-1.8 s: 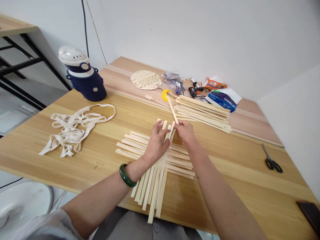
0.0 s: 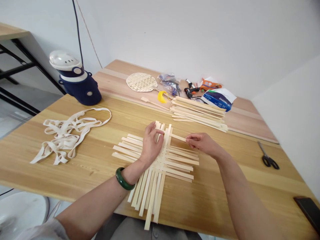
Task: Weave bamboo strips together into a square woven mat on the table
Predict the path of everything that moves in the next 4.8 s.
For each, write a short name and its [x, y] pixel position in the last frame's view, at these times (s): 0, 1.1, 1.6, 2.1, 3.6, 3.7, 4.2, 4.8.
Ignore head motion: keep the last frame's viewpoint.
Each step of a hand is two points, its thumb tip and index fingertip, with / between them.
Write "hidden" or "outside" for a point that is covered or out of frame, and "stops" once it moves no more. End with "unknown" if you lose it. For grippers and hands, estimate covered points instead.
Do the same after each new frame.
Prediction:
single bamboo strip: [184, 139] [189, 147] [189, 150] [192, 154] [197, 159] [197, 159] [199, 160] [197, 158]
left hand: [161, 136]/[164, 134] [154, 134]/[161, 130] [160, 127]/[155, 119] [167, 139]/[164, 135] stops
right hand: [185, 141]/[187, 145] [173, 143]/[173, 144] [173, 145]/[172, 146] [171, 144]/[171, 149] [178, 151]/[185, 158] [179, 152]/[186, 158] [185, 155]/[187, 160] [176, 149]/[180, 156]

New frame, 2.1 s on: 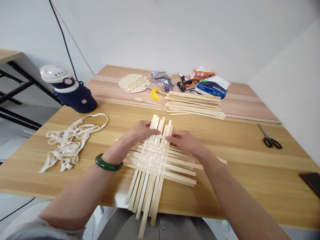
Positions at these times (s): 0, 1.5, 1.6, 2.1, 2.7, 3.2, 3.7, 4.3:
single bamboo strip: [188, 145] [193, 148] [193, 148] [195, 149] [193, 147] stops
left hand: [162, 133]/[159, 131] [161, 132]/[160, 131] [162, 132]/[161, 131] [162, 132]/[162, 132] [162, 133]/[161, 131] [164, 134]/[163, 132] [169, 133]/[168, 130] [165, 134]/[166, 131]
right hand: [166, 138]/[168, 143] [174, 144]/[181, 149] [176, 144]/[182, 149] [181, 146]/[184, 150] [172, 142]/[177, 148] [170, 140]/[172, 139] [165, 137]/[163, 132] [166, 138]/[164, 133]

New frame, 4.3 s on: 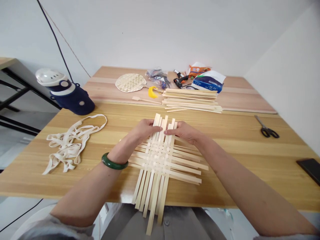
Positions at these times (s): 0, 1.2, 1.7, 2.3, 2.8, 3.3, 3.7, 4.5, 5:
single bamboo strip: [190, 139] [182, 138] [181, 138] [188, 137] [190, 137] [189, 137] [187, 136] [187, 138] [184, 137]
right hand: [164, 134]/[162, 129] [178, 139]/[186, 144] [181, 139]/[187, 145] [169, 132]/[169, 133] [165, 132]/[162, 125] [164, 133]/[162, 124] [162, 132]/[160, 125] [162, 133]/[160, 125] [177, 138]/[182, 141]

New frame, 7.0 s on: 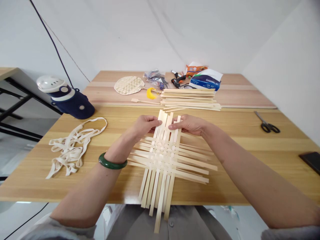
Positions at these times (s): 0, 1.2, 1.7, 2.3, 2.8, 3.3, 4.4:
single bamboo strip: [187, 131] [185, 132] [186, 132] [186, 133] [183, 135] [184, 136] [183, 138]
right hand: [169, 130]/[167, 125] [167, 132]/[167, 129] [168, 132]/[166, 129] [169, 131]/[170, 127] [178, 137]/[182, 142] [177, 137]/[184, 143] [176, 139]/[181, 144]

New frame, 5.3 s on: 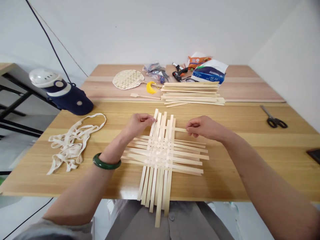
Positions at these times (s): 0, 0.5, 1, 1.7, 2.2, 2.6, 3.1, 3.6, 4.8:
woven bamboo mat: [161, 157] [157, 157] [156, 160] [158, 156] [160, 144] [159, 141] [161, 144] stops
single bamboo strip: [184, 131] [183, 133] [175, 135] [166, 132] [166, 132] [166, 122] [164, 122] [164, 125] [166, 127]
left hand: [157, 119]/[156, 123] [152, 120]/[150, 125] [152, 125]/[151, 128] [151, 151]/[152, 134] [157, 139]/[152, 125] [156, 132]/[149, 119] [156, 132]/[151, 119] [159, 132]/[153, 124] [159, 132]/[152, 123]
right hand: [187, 131]/[189, 134] [187, 132]/[188, 136] [179, 137]/[182, 142] [172, 161]/[169, 147] [176, 144]/[173, 134] [172, 124]/[170, 120] [175, 122]/[170, 123] [172, 124]/[170, 126] [173, 125]/[172, 128]

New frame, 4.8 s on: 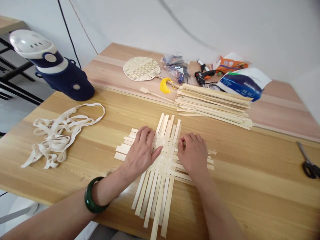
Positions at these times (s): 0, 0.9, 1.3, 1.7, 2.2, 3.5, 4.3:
woven bamboo mat: [162, 163] [162, 163] [162, 167] [165, 170] [166, 173] stops
left hand: [163, 147]/[157, 133] [163, 148]/[160, 134] [162, 147]/[160, 134] [160, 150]/[162, 137] [165, 155]/[167, 142] [166, 150]/[167, 142] [165, 150]/[168, 140]
right hand: [181, 140]/[180, 144] [182, 143]/[181, 148] [184, 140]/[181, 139] [174, 147]/[171, 140] [174, 151]/[172, 143] [178, 151]/[173, 145] [179, 152]/[175, 144]

